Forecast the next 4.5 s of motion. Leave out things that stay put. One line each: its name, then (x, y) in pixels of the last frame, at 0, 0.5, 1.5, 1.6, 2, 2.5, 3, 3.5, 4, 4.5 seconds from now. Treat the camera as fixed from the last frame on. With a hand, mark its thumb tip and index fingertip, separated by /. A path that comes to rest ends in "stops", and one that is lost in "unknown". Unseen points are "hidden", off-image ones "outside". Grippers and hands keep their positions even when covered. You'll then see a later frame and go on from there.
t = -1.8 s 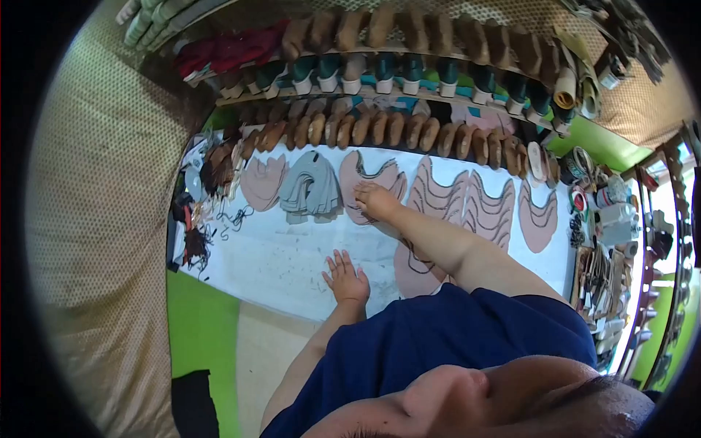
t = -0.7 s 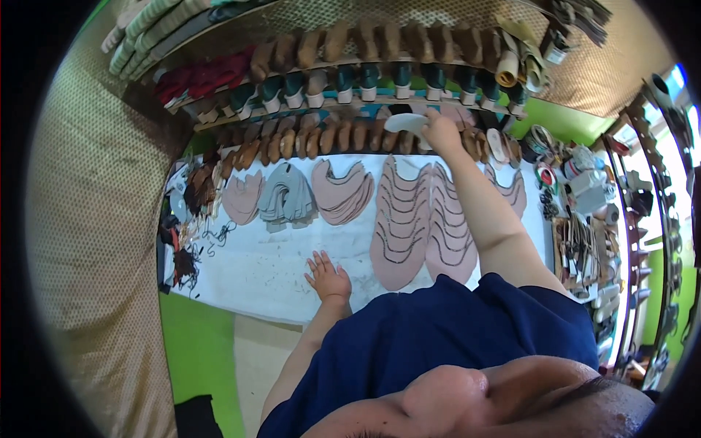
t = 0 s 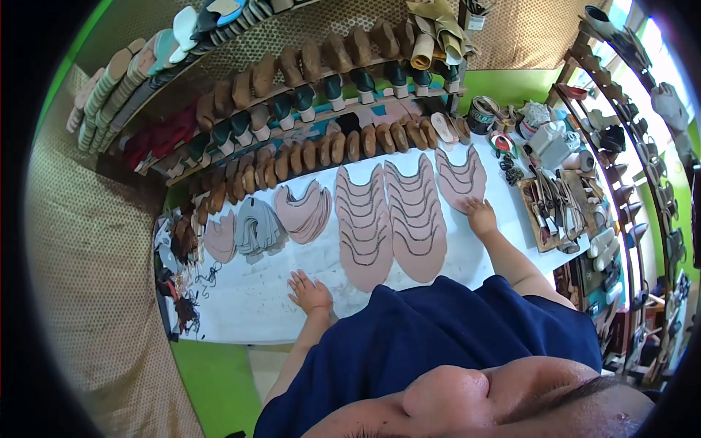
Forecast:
pink U-shaped shoe upper: (302, 215) (302, 215) (298, 217) (297, 214) (297, 210) (360, 145) (463, 192) (471, 212) stops
right hand: (471, 213)/(463, 204) (452, 213)/(459, 209) (293, 220)/(296, 218) (293, 218)/(297, 216) (293, 215)/(299, 213) (380, 137)/(377, 130) (475, 202)/(471, 200) (479, 226)/(476, 222) (362, 219)/(366, 217) (300, 224)/(298, 218)

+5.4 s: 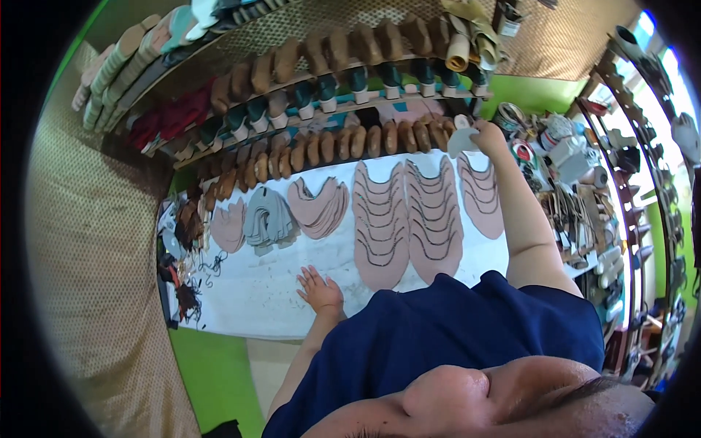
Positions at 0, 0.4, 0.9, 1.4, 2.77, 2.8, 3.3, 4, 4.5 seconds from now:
pink U-shaped shoe upper: (464, 139) (487, 217) (489, 230) (490, 230) (490, 230) (490, 230) hidden hidden hidden
pink U-shaped shoe upper: (318, 209) (318, 209) (318, 209) (318, 209) (501, 168) (501, 173) (491, 241) stops
right hand: (472, 137)/(472, 128) (489, 234)/(487, 226) (493, 245)/(489, 236) (378, 212)/(382, 209) (502, 182)/(494, 173) (503, 192)/(495, 184) (492, 252)/(482, 242) (426, 223)/(429, 221) (315, 225)/(308, 217)

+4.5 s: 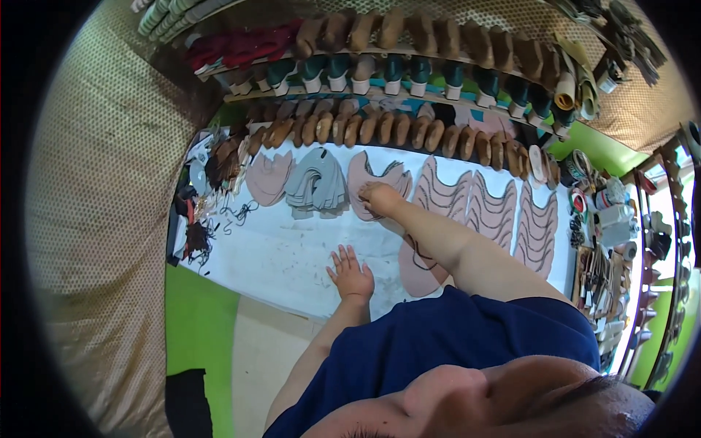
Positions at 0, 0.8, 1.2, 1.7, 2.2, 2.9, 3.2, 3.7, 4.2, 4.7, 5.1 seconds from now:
pink U-shaped shoe upper: (375, 193) (474, 151) (560, 234) (531, 284) (529, 283) (524, 293) stops
stack of pink shoe uppers: (376, 199) (376, 199) (376, 199) (376, 199) (376, 199) (376, 199) (376, 199) (376, 199) (372, 191) (367, 155) (304, 233)
right hand: (365, 204)/(359, 193) (477, 151)/(481, 133) (553, 234)/(550, 222) (521, 295)/(515, 284) (510, 291)/(517, 273) (511, 282)/(526, 261) (490, 274)/(510, 251) (387, 208)/(408, 195) (383, 191)/(402, 191) (374, 158)/(396, 146) (327, 236)/(346, 224)

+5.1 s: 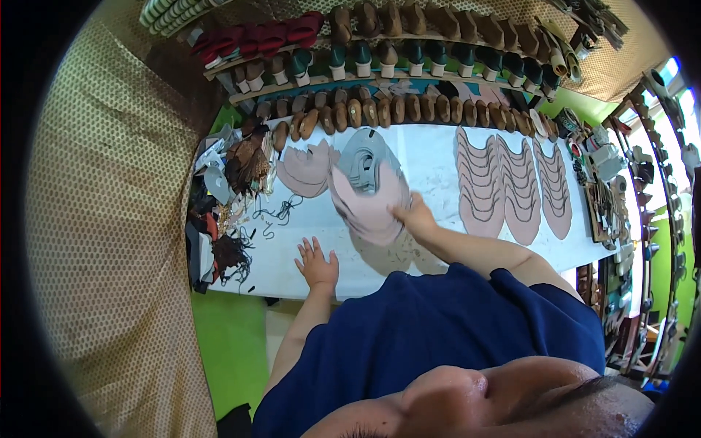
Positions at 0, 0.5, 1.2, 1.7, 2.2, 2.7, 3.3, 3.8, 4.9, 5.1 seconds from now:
stack of pink shoe uppers: (370, 211) (376, 245) stops
pink U-shaped shoe upper: hidden (374, 241) (374, 239) (375, 240) (403, 159) (436, 147) stops
right hand: (393, 210)/(405, 197) (391, 260)/(376, 252) (387, 245)/(386, 241) (394, 260)/(387, 256) (422, 145)/(419, 139) (436, 160)/(427, 156) (419, 175)/(416, 169) (398, 263)/(393, 261) (392, 262)/(392, 257) (389, 255)/(390, 254)

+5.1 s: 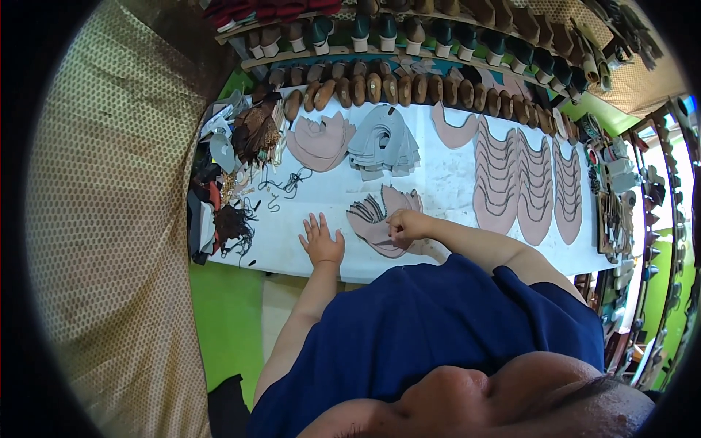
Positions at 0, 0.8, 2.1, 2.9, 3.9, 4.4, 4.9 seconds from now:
pink U-shaped shoe upper: (387, 228) (466, 95) (451, 147) (451, 147) hidden hidden hidden
pink U-shaped shoe upper: hidden (387, 232) (387, 232) (386, 227) (450, 149) (450, 153) (450, 155)
right hand: (396, 239)/(397, 238) (464, 111)/(458, 104) (415, 193)/(409, 187) (395, 242)/(392, 238) (447, 164)/(440, 155) (449, 171)/(444, 161) (404, 255)/(395, 248)

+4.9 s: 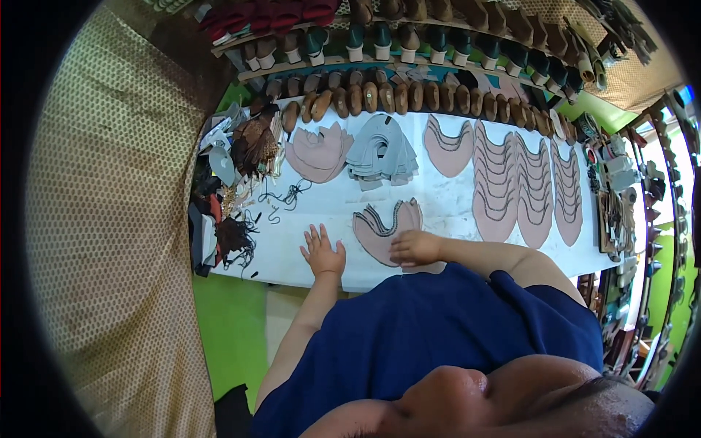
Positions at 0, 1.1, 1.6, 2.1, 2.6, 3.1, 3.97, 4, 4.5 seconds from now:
pink U-shaped shoe upper: (386, 247) (451, 149) (451, 171) (449, 172) (449, 172) (449, 172) hidden hidden hidden
pink U-shaped shoe upper: hidden (390, 244) (390, 244) (390, 244) (386, 245) (390, 225) (451, 182) stops
right hand: (405, 263)/(397, 257) (457, 157)/(452, 152) (449, 183)/(446, 179) (443, 196)/(439, 188) (399, 263)/(390, 260) (398, 223)/(395, 218) (451, 196)/(448, 190) (450, 196)/(448, 190) (445, 205)/(448, 201)

